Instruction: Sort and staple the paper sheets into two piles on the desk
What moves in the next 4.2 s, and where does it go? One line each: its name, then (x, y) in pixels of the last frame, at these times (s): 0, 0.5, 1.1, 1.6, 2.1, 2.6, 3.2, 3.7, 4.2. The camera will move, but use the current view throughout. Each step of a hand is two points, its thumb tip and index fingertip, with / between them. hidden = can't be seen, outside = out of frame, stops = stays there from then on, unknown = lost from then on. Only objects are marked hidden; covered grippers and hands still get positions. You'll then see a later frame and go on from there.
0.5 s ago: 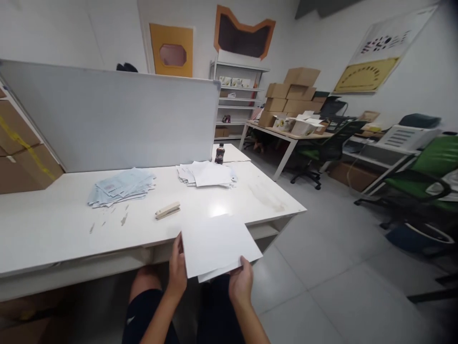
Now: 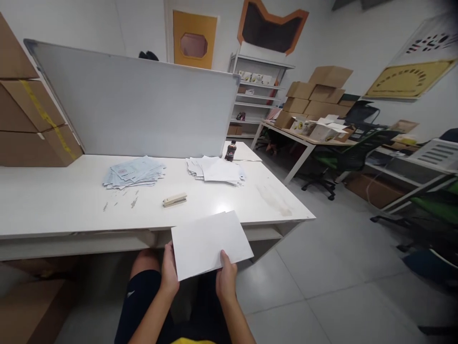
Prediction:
printed paper sheets with red stamp: (210, 245) (206, 245) (201, 247) (206, 246) (219, 225) (214, 209) (216, 207) (213, 214) (213, 214)
left hand: (171, 242)/(181, 238) (192, 251)/(189, 235) (187, 246)/(188, 240) (183, 245)/(185, 241) (188, 223)/(188, 214) (187, 205)/(186, 195) (180, 204)/(181, 200) stops

